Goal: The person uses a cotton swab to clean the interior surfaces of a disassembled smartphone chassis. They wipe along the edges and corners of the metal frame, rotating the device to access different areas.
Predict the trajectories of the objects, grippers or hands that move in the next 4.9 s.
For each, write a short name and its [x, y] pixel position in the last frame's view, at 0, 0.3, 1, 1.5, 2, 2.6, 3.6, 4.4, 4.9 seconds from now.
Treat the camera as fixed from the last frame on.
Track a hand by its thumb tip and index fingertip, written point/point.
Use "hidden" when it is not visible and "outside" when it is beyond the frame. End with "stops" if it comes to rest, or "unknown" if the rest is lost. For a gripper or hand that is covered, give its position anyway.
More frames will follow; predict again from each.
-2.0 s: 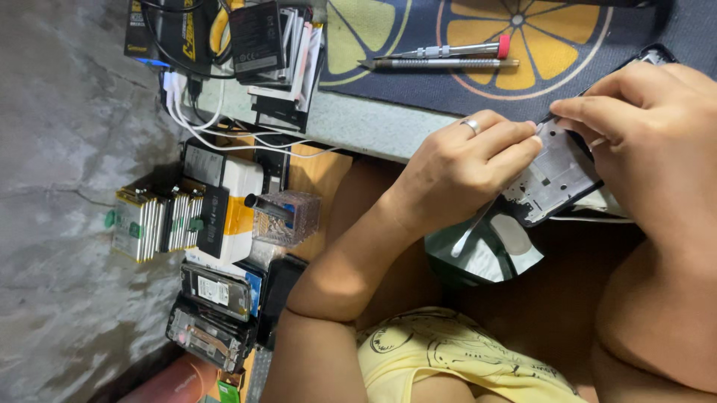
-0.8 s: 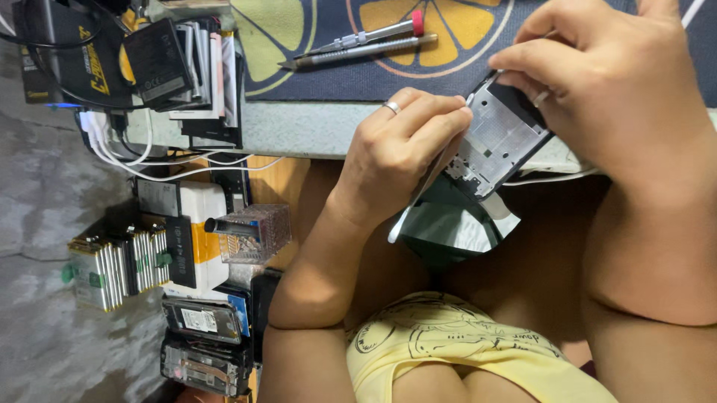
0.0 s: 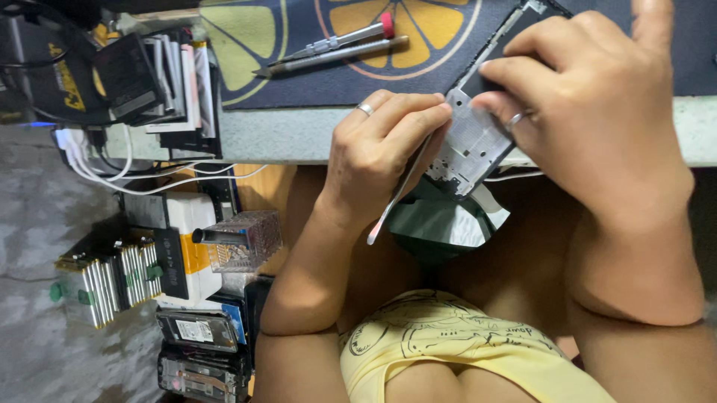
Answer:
smartphone chassis: [495, 98] [499, 114] [496, 123] [477, 133] [471, 135] [472, 132] [472, 131] [458, 124] [475, 123]
cotton swab: [406, 176] [402, 196] [397, 197] [402, 202] [401, 192] [403, 212] [404, 216] [384, 234] [387, 228]
left hand: [443, 128]/[444, 111] [437, 146]/[439, 127] [441, 145]/[438, 133] [433, 147]/[430, 133] [433, 137]/[429, 126] [414, 162]/[418, 145] [417, 167]/[423, 143] [400, 187]/[406, 170] [412, 178]/[411, 159]
right hand: [503, 115]/[511, 90] [473, 135]/[482, 103] [489, 113]/[476, 107] [474, 101]/[471, 104] [485, 100]/[471, 105] [475, 105]/[465, 102] [477, 104]/[471, 110] [445, 128]/[456, 117] [474, 143]/[473, 115]

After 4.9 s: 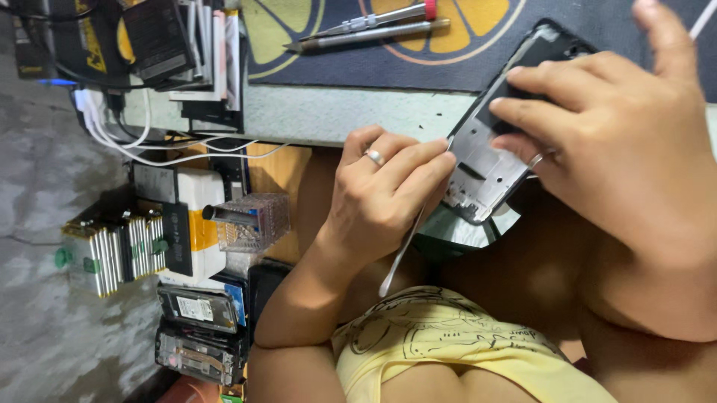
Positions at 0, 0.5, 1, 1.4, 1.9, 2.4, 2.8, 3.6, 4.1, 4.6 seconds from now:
smartphone chassis: [515, 121] [519, 123] [511, 122] [513, 120] [507, 122] [503, 129] [510, 128] [500, 132] stops
cotton swab: [416, 224] [423, 215] [402, 248] [423, 219] [428, 210] [420, 223] stops
left hand: [447, 174]/[450, 153] [451, 168]/[456, 145] [430, 195]/[433, 176] [452, 167]/[455, 142] [457, 156]/[461, 133] [436, 177]/[441, 157] [433, 169]/[439, 157] [437, 168]/[440, 157] stops
right hand: [512, 142]/[516, 112] [509, 142]/[511, 113] [509, 140]/[516, 116] [508, 137]/[517, 116] [503, 134]/[516, 116] [506, 108]/[515, 91] [513, 102]/[494, 86] [515, 96]/[492, 83] [513, 98]/[487, 84] [515, 96]/[494, 84]

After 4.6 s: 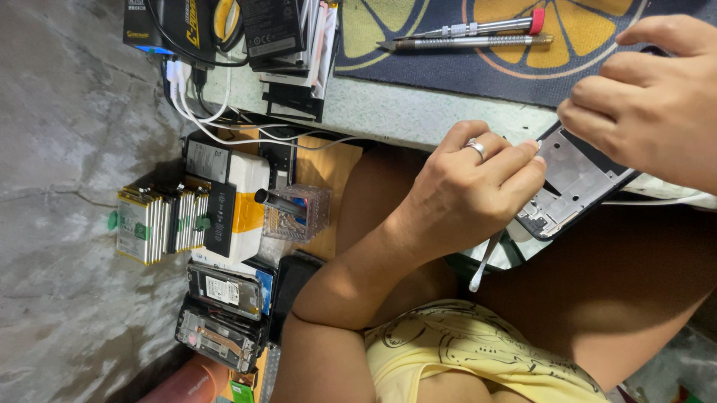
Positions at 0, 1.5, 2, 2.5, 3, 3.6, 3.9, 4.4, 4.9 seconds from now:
smartphone chassis: [586, 154] [583, 157] [582, 153] [578, 151] [593, 139] [581, 150] [586, 146] [591, 144] [591, 143]
right hand: [596, 120]/[575, 106] [586, 118]/[574, 102] [582, 122]/[566, 101] [572, 112]/[565, 101] [579, 93]/[574, 75] [538, 100]/[544, 89] [560, 92]/[560, 79] [579, 123]/[573, 94] [594, 110]/[571, 92]

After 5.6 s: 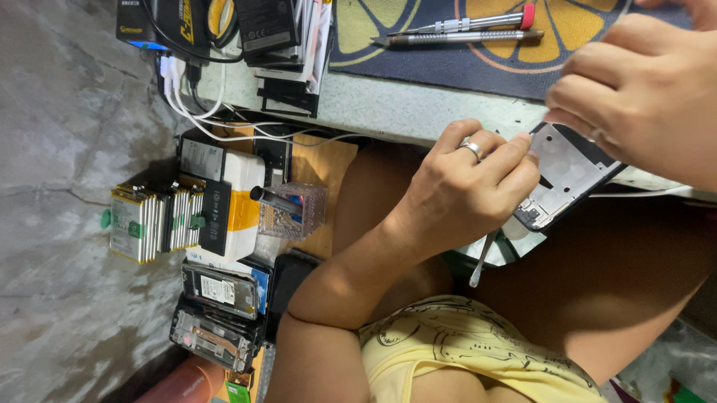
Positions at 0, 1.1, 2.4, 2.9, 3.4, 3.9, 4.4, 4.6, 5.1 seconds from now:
right hand: [557, 119]/[561, 98] [587, 106]/[567, 87] [581, 105]/[573, 94] [582, 105]/[580, 97] [576, 111]/[566, 89] [559, 117]/[544, 94] [563, 116]/[558, 91] [567, 111]/[563, 87] [591, 105]/[574, 86]

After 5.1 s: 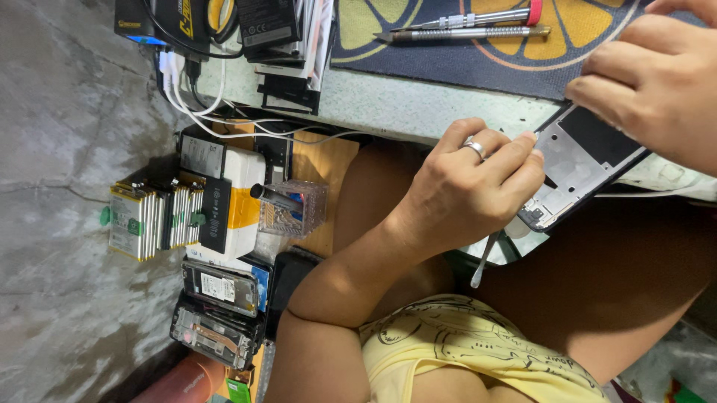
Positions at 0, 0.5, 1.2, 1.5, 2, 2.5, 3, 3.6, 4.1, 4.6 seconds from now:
smartphone chassis: [592, 139] [585, 148] [580, 152] [584, 149] [583, 151] [580, 153] [583, 153] [583, 140] [588, 139] [595, 140]
right hand: [597, 105]/[580, 85] [586, 100]/[582, 92] [594, 102]/[589, 98] [587, 106]/[579, 92] [550, 94]/[563, 79] [563, 97]/[546, 75] [559, 85]/[578, 95] [577, 111]/[588, 103] [604, 134]/[615, 119] [587, 149]/[605, 126]

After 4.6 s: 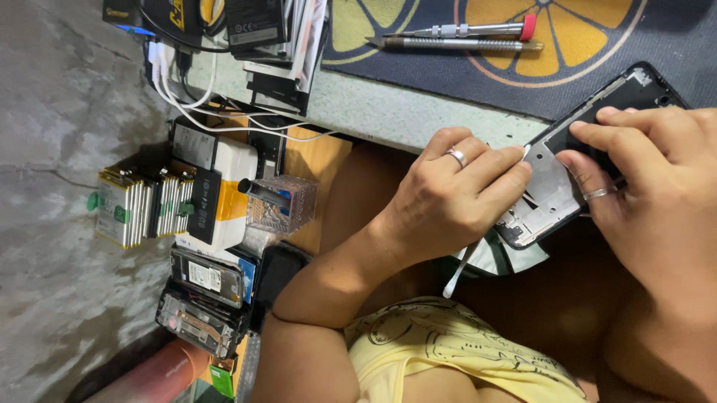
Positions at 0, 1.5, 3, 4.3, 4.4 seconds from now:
cotton swab: [479, 233] [492, 235] [499, 214] [525, 197] [524, 199]
left hand: [507, 190]/[522, 167] [518, 179]/[523, 169] [535, 162]/[547, 142] [561, 155]/[576, 134] [562, 154]/[578, 134]

